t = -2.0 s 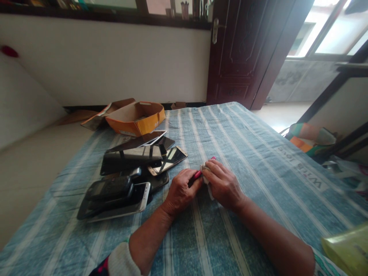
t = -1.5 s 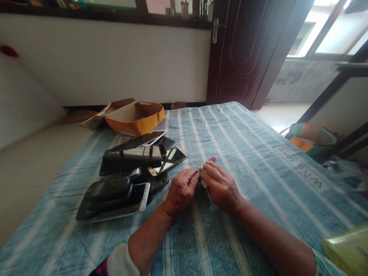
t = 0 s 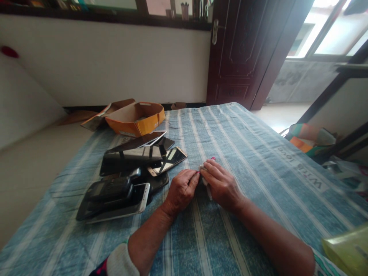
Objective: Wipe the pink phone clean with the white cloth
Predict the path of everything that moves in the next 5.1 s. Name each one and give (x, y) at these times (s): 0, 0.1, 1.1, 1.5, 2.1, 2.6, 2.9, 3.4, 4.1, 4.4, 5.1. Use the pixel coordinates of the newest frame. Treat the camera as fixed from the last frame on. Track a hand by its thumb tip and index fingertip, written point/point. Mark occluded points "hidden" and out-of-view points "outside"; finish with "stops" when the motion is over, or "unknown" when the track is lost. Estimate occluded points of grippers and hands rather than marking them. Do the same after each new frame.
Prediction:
pink phone: (201, 171) (201, 171) (202, 170) (204, 170) (205, 170) (203, 174) (201, 174) (204, 174) (207, 174) (206, 177) (204, 176)
white cloth: (207, 186) (207, 186) (212, 183) (208, 186) (216, 178) (211, 185) (208, 187) (215, 180) (218, 181) (220, 182) (215, 185)
left hand: (199, 174)/(202, 177) (199, 174)/(202, 177) (200, 175)/(203, 175) (200, 175)/(203, 178) (201, 176)/(203, 178) (203, 177)/(204, 178) (203, 177)/(204, 179) (203, 178)/(205, 178) (207, 182)/(207, 182) (210, 189)/(208, 176) (202, 185)/(200, 162)
right hand: (206, 178)/(198, 171) (207, 177)/(198, 171) (213, 171)/(203, 165) (207, 178)/(198, 171) (224, 167)/(212, 157) (213, 172)/(202, 167) (210, 177)/(198, 171) (221, 170)/(208, 162) (220, 170)/(215, 158) (219, 171)/(215, 161) (221, 173)/(211, 165)

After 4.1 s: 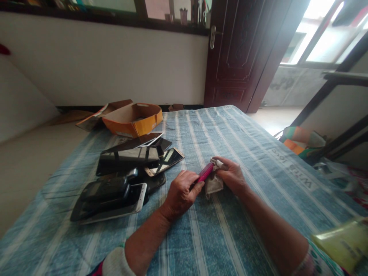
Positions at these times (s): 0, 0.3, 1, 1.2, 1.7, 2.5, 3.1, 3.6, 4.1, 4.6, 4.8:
pink phone: (204, 175) (203, 177) (200, 177) (200, 177) (195, 176) stops
white cloth: (214, 182) (216, 183) (212, 185) (210, 186) (201, 192) (205, 192) (201, 190) (201, 201) (204, 195) (204, 197) (207, 192)
left hand: (203, 182)/(203, 182) (207, 189)/(204, 176) (199, 186)/(197, 162) (198, 185)/(197, 162) (195, 182)/(195, 160) (196, 182)/(196, 162) stops
right hand: (216, 171)/(211, 159) (216, 171)/(212, 162) (217, 174)/(208, 166) (220, 175)/(207, 166) (206, 181)/(195, 172) (207, 174)/(200, 167) (207, 172)/(196, 167) (200, 182)/(189, 176) (206, 176)/(194, 171) (199, 176)/(189, 174) (203, 171)/(195, 170)

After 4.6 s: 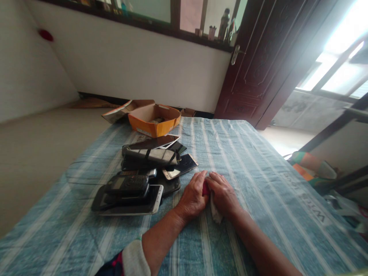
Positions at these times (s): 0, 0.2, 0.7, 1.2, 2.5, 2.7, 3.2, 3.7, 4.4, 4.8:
pink phone: (206, 187) (208, 187) (211, 185) (209, 185) (210, 186) (211, 185) (210, 185) (209, 184) (209, 182) (212, 180)
white cloth: (215, 208) (218, 203) (224, 196) (220, 204) (221, 205) (223, 203) (221, 203) (218, 202) (216, 200) (222, 198)
left hand: (205, 191)/(210, 171) (206, 191)/(209, 172) (206, 193)/(208, 173) (205, 191)/(208, 173) (205, 191)/(210, 174) (207, 192)/(209, 175) (209, 190)/(210, 176) (210, 188)/(212, 181) (210, 182)/(212, 184) (210, 182)/(211, 183)
right hand: (212, 185)/(202, 181) (216, 181)/(207, 179) (228, 181)/(220, 170) (222, 186)/(211, 180) (226, 188)/(213, 179) (228, 186)/(217, 176) (225, 187)/(213, 179) (223, 187)/(213, 179) (220, 188)/(211, 180) (228, 182)/(218, 173)

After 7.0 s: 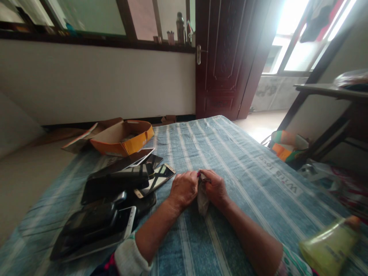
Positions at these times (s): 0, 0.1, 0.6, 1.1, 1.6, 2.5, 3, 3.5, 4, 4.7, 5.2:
pink phone: (199, 175) (199, 175) (199, 168) (180, 183) (178, 187) (177, 188) (183, 182) (194, 176) (182, 188) (188, 189) (187, 189)
white cloth: (202, 197) (203, 198) (203, 190) (189, 202) (189, 204) (188, 206) (194, 205) (201, 192) (188, 207) (182, 203) (199, 202)
left hand: (196, 178)/(197, 180) (197, 176)/(198, 180) (199, 169)/(202, 171) (184, 184)/(189, 181) (183, 187)/(187, 183) (181, 189)/(184, 182) (180, 188)/(182, 180) (194, 182)/(197, 172) (183, 194)/(186, 183) (180, 197)/(185, 196) (180, 197)/(185, 191)
right hand: (207, 181)/(197, 172) (206, 181)/(197, 172) (209, 173)/(199, 163) (190, 190)/(179, 182) (189, 190)/(179, 184) (187, 191)/(175, 186) (196, 186)/(187, 175) (209, 179)/(197, 166) (195, 189)/(182, 180) (185, 199)/(176, 193) (203, 186)/(194, 180)

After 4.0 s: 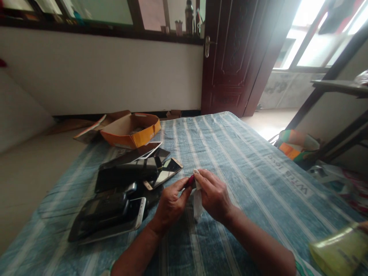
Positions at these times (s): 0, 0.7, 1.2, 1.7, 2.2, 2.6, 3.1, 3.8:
white cloth: (197, 200) (191, 196) (207, 196) (199, 203) (209, 195) stops
left hand: (192, 187)/(195, 177) (188, 190)/(193, 189) (188, 190)/(192, 184) (187, 189)/(193, 185) (189, 191)/(191, 184) (189, 186)/(190, 183) (189, 186)/(191, 184) (191, 190)/(192, 187)
right hand: (204, 183)/(191, 174) (194, 192)/(184, 186) (211, 180)/(202, 174) (198, 190)/(190, 184) (217, 182)/(205, 170) (216, 181)/(208, 170) (215, 178)/(209, 169) (214, 177)/(209, 169)

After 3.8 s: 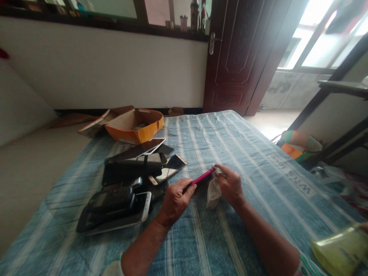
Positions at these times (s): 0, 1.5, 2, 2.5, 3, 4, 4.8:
pink phone: (201, 178) (197, 180) (201, 176) (197, 183) stops
white cloth: (214, 189) (205, 199) (196, 180) (208, 196) (198, 175) (204, 179) (207, 184)
left hand: (195, 185)/(196, 183) (196, 191)/(193, 170) (193, 192)/(193, 171) (194, 193)/(193, 170) (194, 191)/(192, 171) (196, 190)/(194, 173) (196, 190)/(194, 174)
right hand: (218, 174)/(213, 166) (202, 188)/(195, 184) (194, 191)/(189, 189) (204, 177)/(198, 178) (197, 183)/(191, 183) (205, 189)/(199, 175) (208, 178)/(201, 172)

